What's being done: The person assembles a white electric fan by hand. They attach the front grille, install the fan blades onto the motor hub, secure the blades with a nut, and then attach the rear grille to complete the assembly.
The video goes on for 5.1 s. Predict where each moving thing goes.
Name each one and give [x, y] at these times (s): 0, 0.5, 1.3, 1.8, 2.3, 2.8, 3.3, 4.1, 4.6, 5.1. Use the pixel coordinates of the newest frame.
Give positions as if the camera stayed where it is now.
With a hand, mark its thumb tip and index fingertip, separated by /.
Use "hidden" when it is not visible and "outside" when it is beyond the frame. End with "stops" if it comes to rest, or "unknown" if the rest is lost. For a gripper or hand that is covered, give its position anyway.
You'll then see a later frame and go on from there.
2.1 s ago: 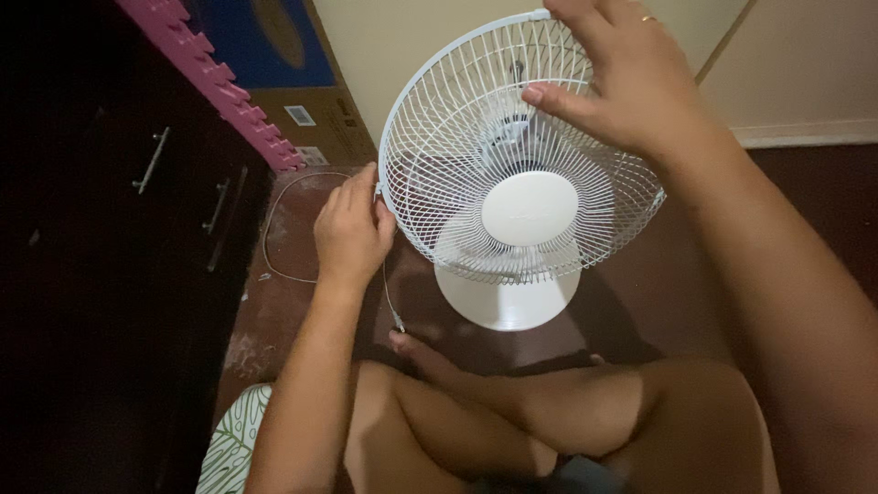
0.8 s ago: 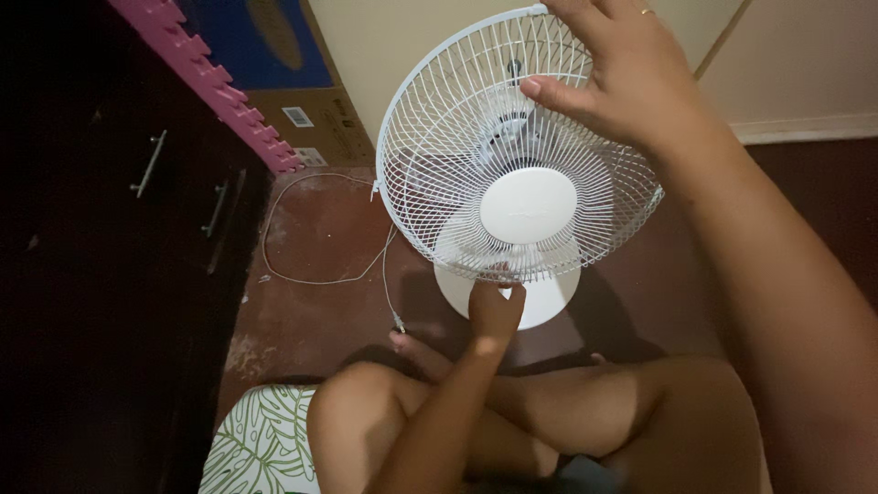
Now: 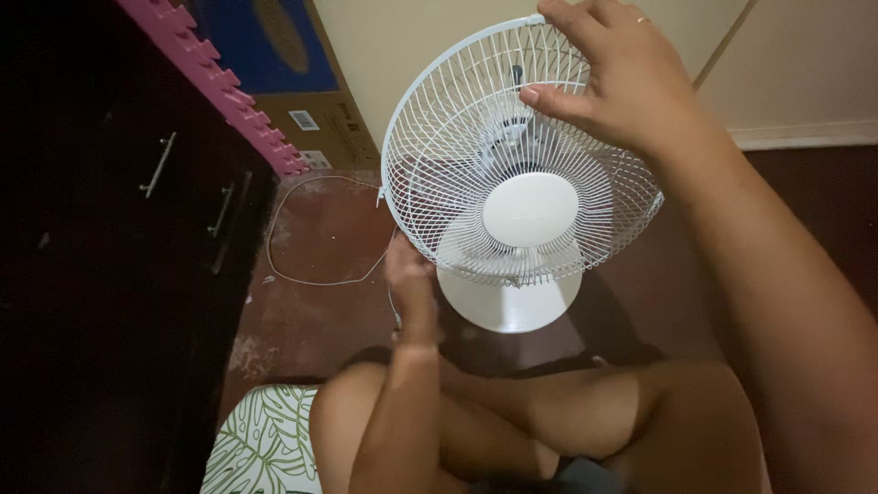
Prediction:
white wire front fan grille: [528, 187] [530, 188] [532, 192] [541, 207] [559, 357] [566, 348] [597, 335] [666, 283] [658, 290] [660, 289]
left hand: [401, 243]/[408, 232] [440, 200]/[379, 156] [453, 211]/[385, 164] [438, 239]/[372, 186] [383, 329]/[386, 284] [461, 367]/[451, 314] [494, 357]/[468, 300] [485, 343]/[475, 315] stops
right hand: [527, 99]/[549, 7] [575, 81]/outside [642, 178]/[688, 151] [665, 194]/[719, 164] [764, 338]/[711, 303] [678, 345]/[695, 308] [725, 317]/[733, 293] [755, 310]/[795, 303] [729, 332]/[765, 328] [730, 335]/[751, 340]

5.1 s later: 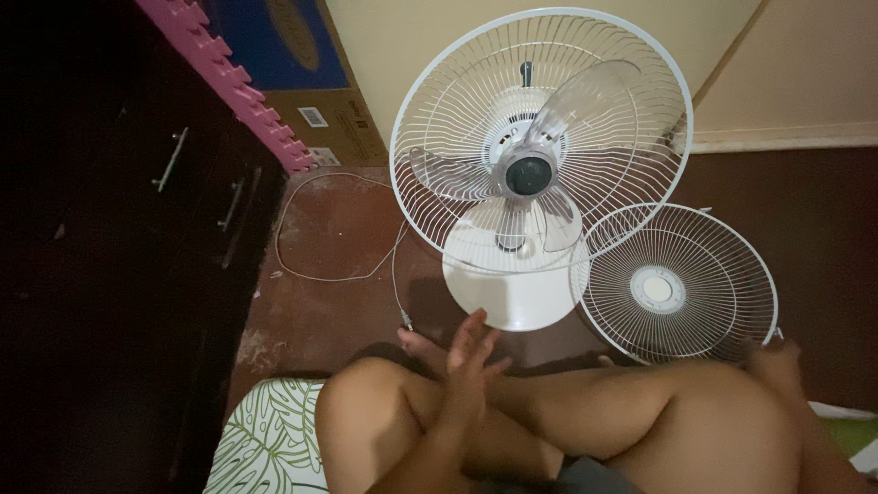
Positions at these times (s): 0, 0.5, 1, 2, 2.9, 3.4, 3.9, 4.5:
left hand: [486, 340]/[482, 314] [400, 211]/[394, 205] [434, 184]/[428, 179] [435, 186]/[433, 189] stops
right hand: [739, 337]/[761, 343] [745, 325]/[812, 328] [751, 330]/[810, 335] [540, 199]/[520, 174] [539, 209]/[536, 172] [518, 198]/[554, 179] [528, 203]/[545, 175] [542, 208]/[528, 178]

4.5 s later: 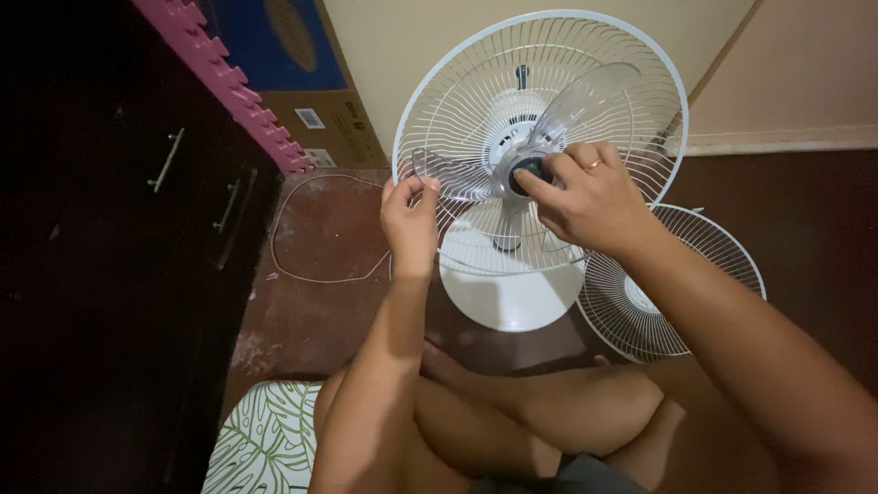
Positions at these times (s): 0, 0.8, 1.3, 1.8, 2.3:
right hand: [541, 205]/[528, 175] [542, 204]/[529, 174] [514, 195]/[555, 170] [528, 195]/[549, 175] [530, 209]/[538, 167]

